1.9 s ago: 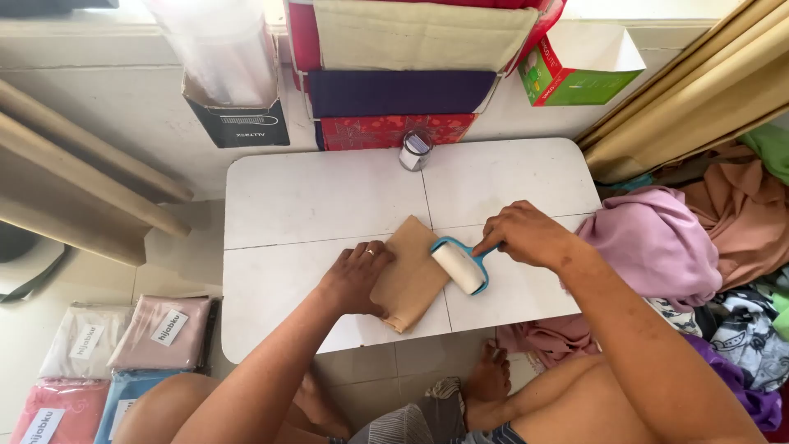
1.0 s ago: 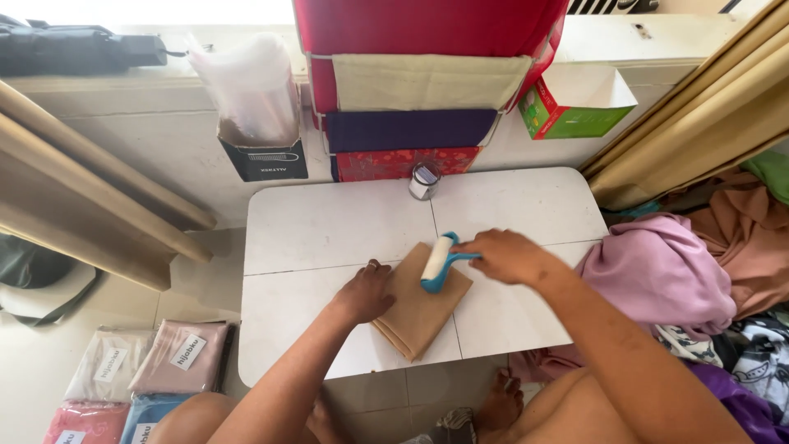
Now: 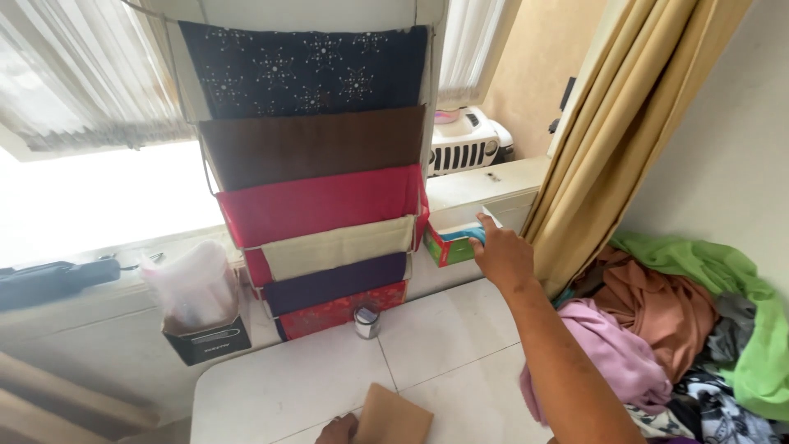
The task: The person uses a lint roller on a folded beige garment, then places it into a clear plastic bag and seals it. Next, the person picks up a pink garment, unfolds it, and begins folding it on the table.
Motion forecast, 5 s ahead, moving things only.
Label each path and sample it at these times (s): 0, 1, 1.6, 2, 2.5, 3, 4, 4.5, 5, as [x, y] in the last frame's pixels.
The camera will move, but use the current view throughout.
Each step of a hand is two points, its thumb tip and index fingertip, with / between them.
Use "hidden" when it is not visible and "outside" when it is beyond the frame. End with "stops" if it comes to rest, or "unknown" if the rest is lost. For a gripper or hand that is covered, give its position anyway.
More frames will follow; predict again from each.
blue lint roller: [465, 234] [473, 232] [473, 232] [473, 232] [468, 224] [407, 410] [410, 418] [403, 404] [395, 392]
folded beige garment: [392, 422] [363, 379] [376, 428] stops
left hand: [356, 435]/[354, 431] [334, 425]/[339, 409] outside/[352, 424] outside/[359, 411] outside/[372, 411] outside/[356, 404] outside/[353, 401] stops
right hand: [471, 240]/[480, 215] [412, 390]/[404, 382] [411, 427]/[391, 399] [405, 336]/[404, 311] [485, 240]/[486, 211] [428, 425]/[418, 407] [428, 421]/[418, 406] [420, 409]/[412, 394] [422, 412]/[411, 393]

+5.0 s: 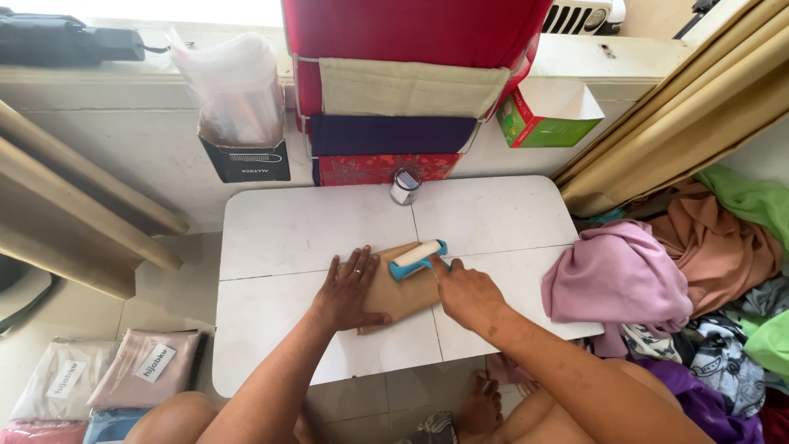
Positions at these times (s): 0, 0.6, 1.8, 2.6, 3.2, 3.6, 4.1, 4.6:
blue lint roller: [420, 260] [394, 292] [363, 256] [380, 308] [432, 291] [420, 295] [412, 294] [426, 260]
left hand: [392, 320]/[377, 258] [341, 282]/[346, 260] [328, 274]/[329, 257] [345, 261]/[364, 250] [365, 324]/[371, 276] [341, 287]/[364, 259] [353, 288]/[365, 268] [362, 307]/[370, 271]
right hand: [448, 284]/[438, 265] [419, 317]/[407, 294] [383, 280]/[376, 254] [413, 308]/[394, 300] [468, 286]/[442, 284] [451, 286]/[425, 291] [444, 302]/[423, 286] [441, 277]/[437, 261]

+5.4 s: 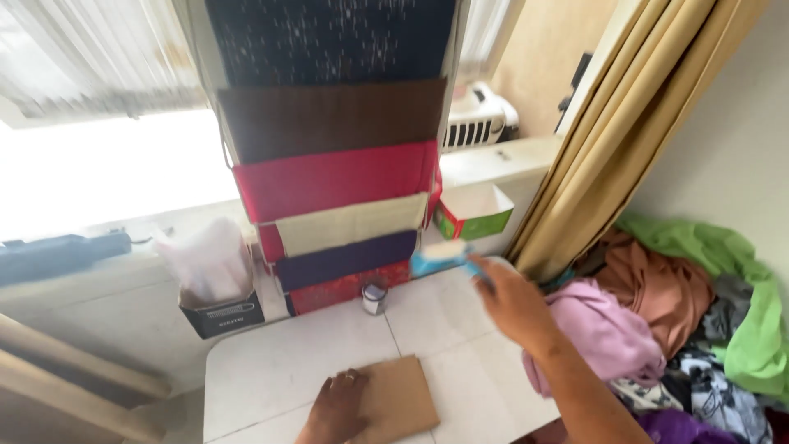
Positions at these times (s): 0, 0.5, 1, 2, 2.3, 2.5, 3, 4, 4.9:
blue lint roller: [449, 257] [465, 219] [488, 216] stops
clear plastic bag: hidden hidden hidden outside [297, 409] [369, 387] [532, 386] [435, 364] [309, 410]
right hand: [473, 283]/[464, 258] [459, 215]/[478, 187] [224, 282]/[214, 261] [341, 416]/[336, 412] [385, 434]/[363, 367] [422, 396]/[408, 323] [420, 384]/[402, 356] [384, 392]/[387, 390] [390, 397]/[374, 356]

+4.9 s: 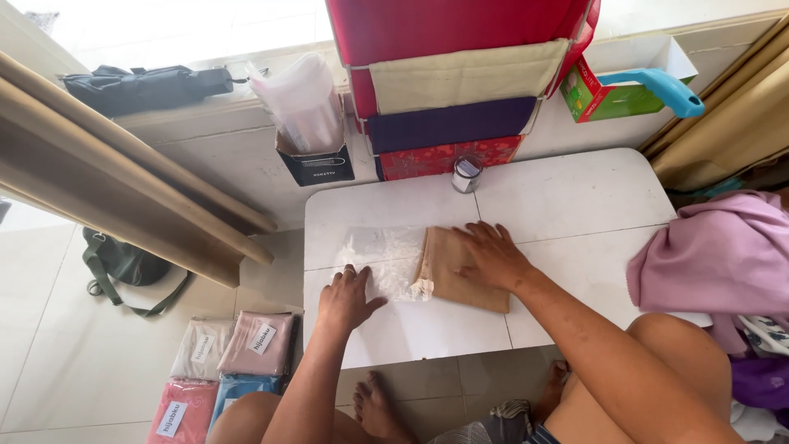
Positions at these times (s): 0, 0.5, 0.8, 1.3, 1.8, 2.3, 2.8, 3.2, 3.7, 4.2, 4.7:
folded beige garment: [465, 269] [466, 278] [489, 274] [500, 304] [458, 246] [461, 250] [470, 223] [460, 232] [453, 225] [470, 287] [493, 241]
left hand: [377, 301]/[366, 274] [389, 298]/[398, 276] [410, 294]/[407, 271] [486, 308]/[484, 255] [441, 240]/[435, 223] [422, 252]/[424, 226] [414, 278]/[419, 212] [421, 237]/[407, 217] [413, 231]/[401, 211] [453, 272]/[453, 251] [414, 268]/[416, 245]
right hand: [461, 271]/[452, 231] [473, 279]/[481, 245] [494, 273]/[506, 256] [512, 302]/[503, 278] [548, 227]/[483, 216] [500, 240]/[494, 224] [522, 218]/[505, 213] [521, 231]/[496, 223] [496, 231]/[487, 213] [502, 325]/[467, 247] [496, 254]/[494, 239]

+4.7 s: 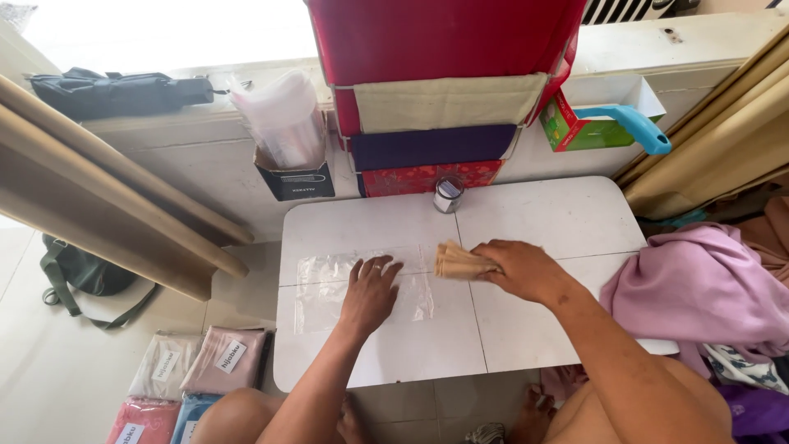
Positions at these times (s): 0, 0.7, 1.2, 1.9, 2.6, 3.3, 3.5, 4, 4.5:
folded beige garment: [475, 263] [470, 287] [461, 296] [453, 276] [439, 294] [436, 314] [424, 307] [414, 318] [404, 321]
clear plastic bag: [360, 290] [389, 289] [398, 292] [396, 253] [382, 312] [365, 356] [361, 348] [373, 339] [359, 340]
left hand: [395, 286]/[398, 263] [407, 294]/[408, 291] [415, 283]/[416, 277] [449, 295]/[442, 265] [394, 301]/[437, 265] [383, 306]/[418, 282] [379, 296]/[409, 277] [366, 309]/[427, 285] [352, 316]/[417, 283]
right hand: [478, 277]/[476, 261] [481, 295]/[468, 283] [466, 307]/[464, 297] [451, 288]/[453, 256] [437, 316]/[444, 261] [453, 285]/[464, 265] [452, 364]/[430, 316] [441, 356]/[418, 332] [441, 373]/[408, 336]

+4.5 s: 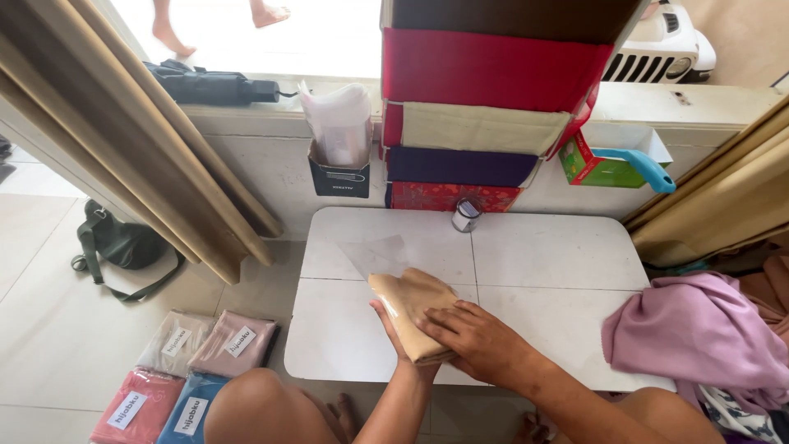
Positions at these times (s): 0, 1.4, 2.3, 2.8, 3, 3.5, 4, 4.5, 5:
folded beige garment: [417, 313] [430, 292] [428, 293] [422, 306] [420, 308] [422, 300] [415, 303] [416, 291] [510, 285]
clear plastic bag: [397, 289] [418, 270] [418, 274] [408, 289] [408, 289] [412, 287] [409, 284] [401, 270] [492, 284]
left hand: [370, 303]/[432, 281] [402, 298]/[437, 275] [393, 294]/[433, 268] [363, 297]/[424, 269] [366, 296]/[423, 270] [371, 292]/[420, 274] [357, 306]/[422, 259] [368, 293]/[419, 257] [424, 296]/[378, 270]
right hand: [446, 366]/[420, 325] [432, 327]/[430, 276] [427, 340]/[431, 279] [460, 330]/[438, 329] [448, 338]/[432, 333] [452, 319]/[435, 319] [438, 332]/[421, 327] [455, 307]/[452, 293] [525, 285]/[519, 273]

